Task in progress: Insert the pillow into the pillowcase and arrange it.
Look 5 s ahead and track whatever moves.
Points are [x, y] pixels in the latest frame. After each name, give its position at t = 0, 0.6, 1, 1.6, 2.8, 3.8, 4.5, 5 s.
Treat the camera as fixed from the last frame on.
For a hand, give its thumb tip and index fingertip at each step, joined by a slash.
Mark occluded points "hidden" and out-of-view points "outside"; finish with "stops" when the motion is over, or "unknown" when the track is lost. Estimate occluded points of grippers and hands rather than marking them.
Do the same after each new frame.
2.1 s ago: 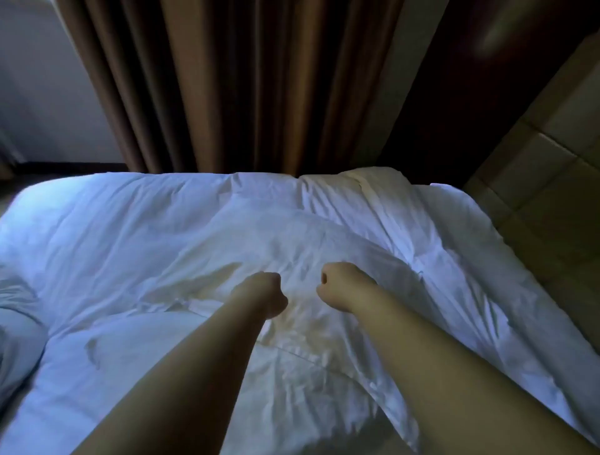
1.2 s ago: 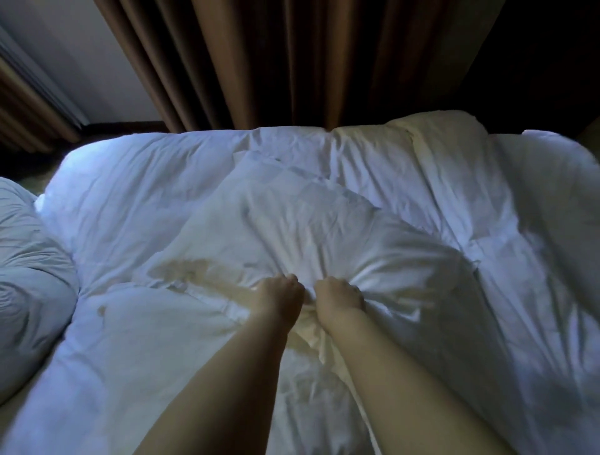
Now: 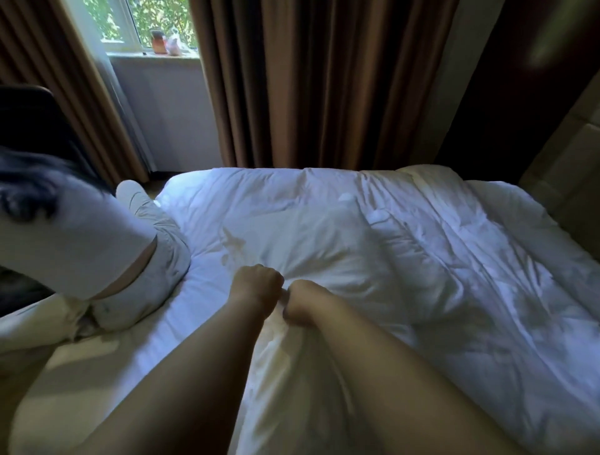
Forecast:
white pillow with flanged pillowcase: [314, 314] [311, 314] [311, 314] [322, 310] [347, 287] outside outside outside
left hand: [265, 284]/[271, 287] [263, 261]/[271, 255] [286, 232]/[288, 225] [288, 244]/[282, 218] [350, 217]/[341, 205] outside outside outside
right hand: [287, 305]/[291, 306] [318, 252]/[315, 255] [329, 206]/[324, 209] [301, 244]/[300, 216] [357, 212]/[357, 204] outside outside outside

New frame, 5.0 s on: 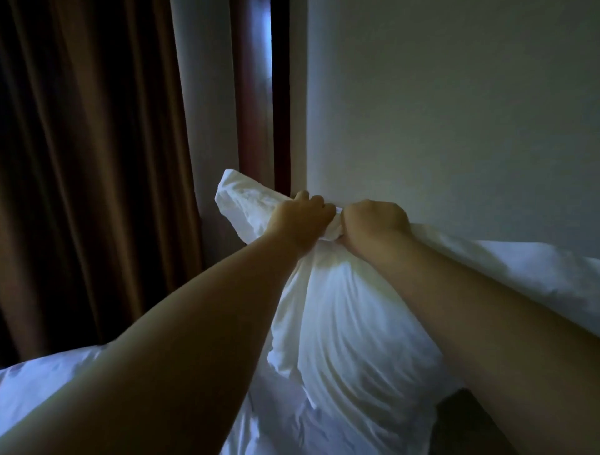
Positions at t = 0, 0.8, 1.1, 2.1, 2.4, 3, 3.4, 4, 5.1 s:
white pillow with flanged pillowcase: [361, 333] [323, 279] [300, 275] [293, 295] [300, 309] [300, 314] [300, 314] [295, 336] [291, 316]
left hand: [314, 218]/[329, 199] [294, 199]/[306, 188] [268, 208]/[280, 195] [271, 239]/[276, 227] [288, 258]/[287, 249] [275, 316]/[279, 307] [251, 339]/[255, 333] [254, 359]/[255, 355] [261, 310]/[262, 308]
right hand: [341, 216]/[343, 214] [313, 198]/[315, 200] [286, 208]/[288, 204] [281, 234]/[284, 231] [299, 252]/[298, 251] [286, 301]/[285, 302] [281, 334]/[280, 334] [275, 389]/[279, 389] [268, 324]/[268, 324]

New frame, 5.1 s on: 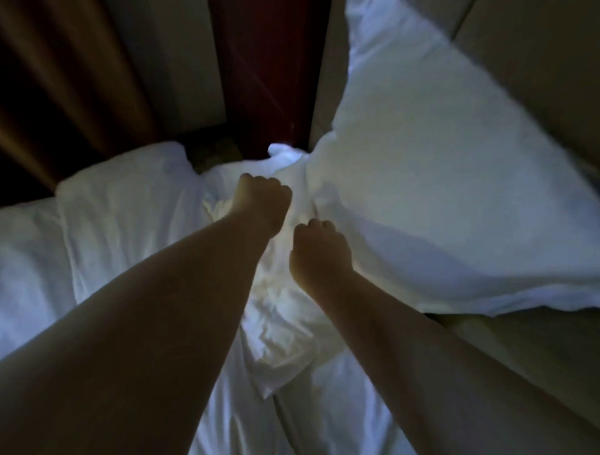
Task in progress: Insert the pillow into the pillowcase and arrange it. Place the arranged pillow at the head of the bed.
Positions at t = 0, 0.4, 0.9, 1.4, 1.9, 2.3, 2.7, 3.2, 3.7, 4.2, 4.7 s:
white pillow with flanged pillowcase: [375, 235] [404, 248] [364, 248] [374, 224] [372, 195] [349, 220] [346, 224] [357, 209] [356, 201] stops
left hand: [277, 201]/[277, 191] [459, 87]/[481, 40] [366, 73]/[358, 52] [394, 26]/outside [309, 249]/[301, 238] [305, 340]/[297, 333] [289, 309]/[291, 302] [288, 328]/[289, 321] outside/[402, 353] unknown
right hand: [305, 251]/[303, 247] [475, 120]/[502, 102] [429, 103]/[430, 92] [463, 64]/[464, 52] [335, 233]/[326, 224] [320, 327]/[318, 305] [302, 308]/[303, 308] [309, 329]/[304, 327] [471, 418]/[458, 395] unknown

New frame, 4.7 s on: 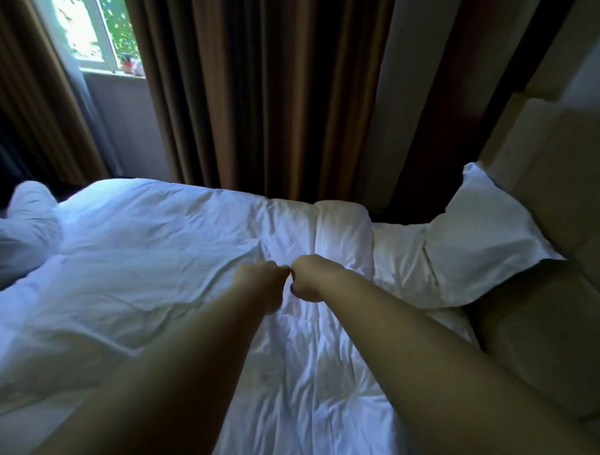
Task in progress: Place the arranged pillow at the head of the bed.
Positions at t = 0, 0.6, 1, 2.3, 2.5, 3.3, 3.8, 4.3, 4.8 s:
white pillow with pointed corners: [131, 314] [131, 314] [131, 314] [163, 275] [146, 273] outside [51, 293] outside [502, 350]
left hand: [276, 284]/[285, 270] [62, 336]/[90, 317] [114, 283]/[129, 277] unknown
right hand: [298, 283]/[300, 283] [80, 324]/[88, 323] [160, 279]/[162, 282] [235, 302]/[239, 305] [220, 308]/[226, 306] [140, 158]/[156, 152] [328, 120]/[368, 111] outside outside

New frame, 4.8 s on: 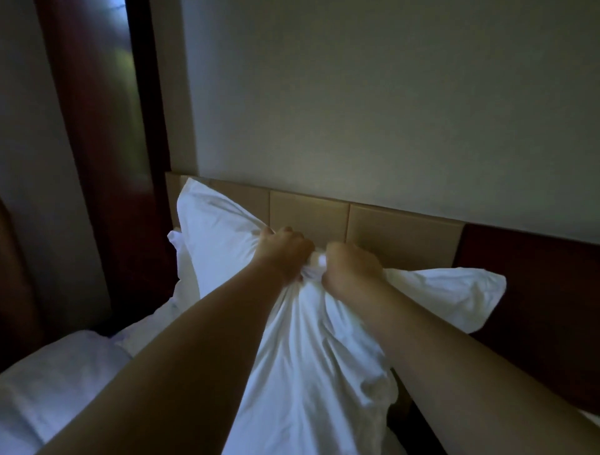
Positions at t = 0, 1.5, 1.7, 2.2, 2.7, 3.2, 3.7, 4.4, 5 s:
white pillow with pointed corners: [314, 366] [306, 364] [304, 370] [305, 362] [310, 350] [331, 347] [346, 349] [349, 356] [342, 358]
left hand: [302, 266]/[306, 249] [237, 434]/[235, 440] [245, 435]/[239, 451] [235, 439]/[235, 437] [251, 410]/[254, 406] [309, 305]/[306, 278] [338, 288]/[332, 287] [326, 304]/[323, 282] [281, 354]/[283, 336]
right hand: [328, 268]/[328, 256] outside outside outside [270, 408]/[268, 414] [325, 300]/[327, 297] [351, 288]/[351, 286] [347, 310]/[348, 305] [302, 387]/[298, 375]

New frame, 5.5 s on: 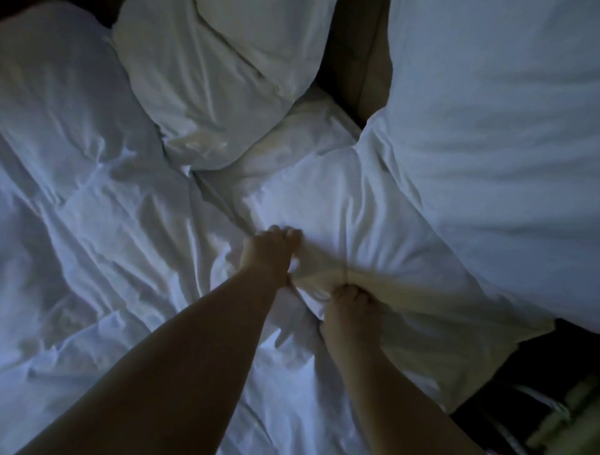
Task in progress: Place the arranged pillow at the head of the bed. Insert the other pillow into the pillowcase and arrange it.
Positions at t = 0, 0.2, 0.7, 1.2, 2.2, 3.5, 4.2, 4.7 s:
white pillow with pointed corners: [459, 225] [458, 215] [453, 226] [549, 230] outside hidden hidden hidden
left hand: [283, 254]/[288, 229] [288, 243]/[290, 233] [259, 283]/[260, 278] [331, 204]/[340, 190] outside unknown
right hand: [335, 331]/[340, 321] [333, 316]/[334, 322] [327, 334]/[325, 326] [391, 248]/[394, 241] outside unknown

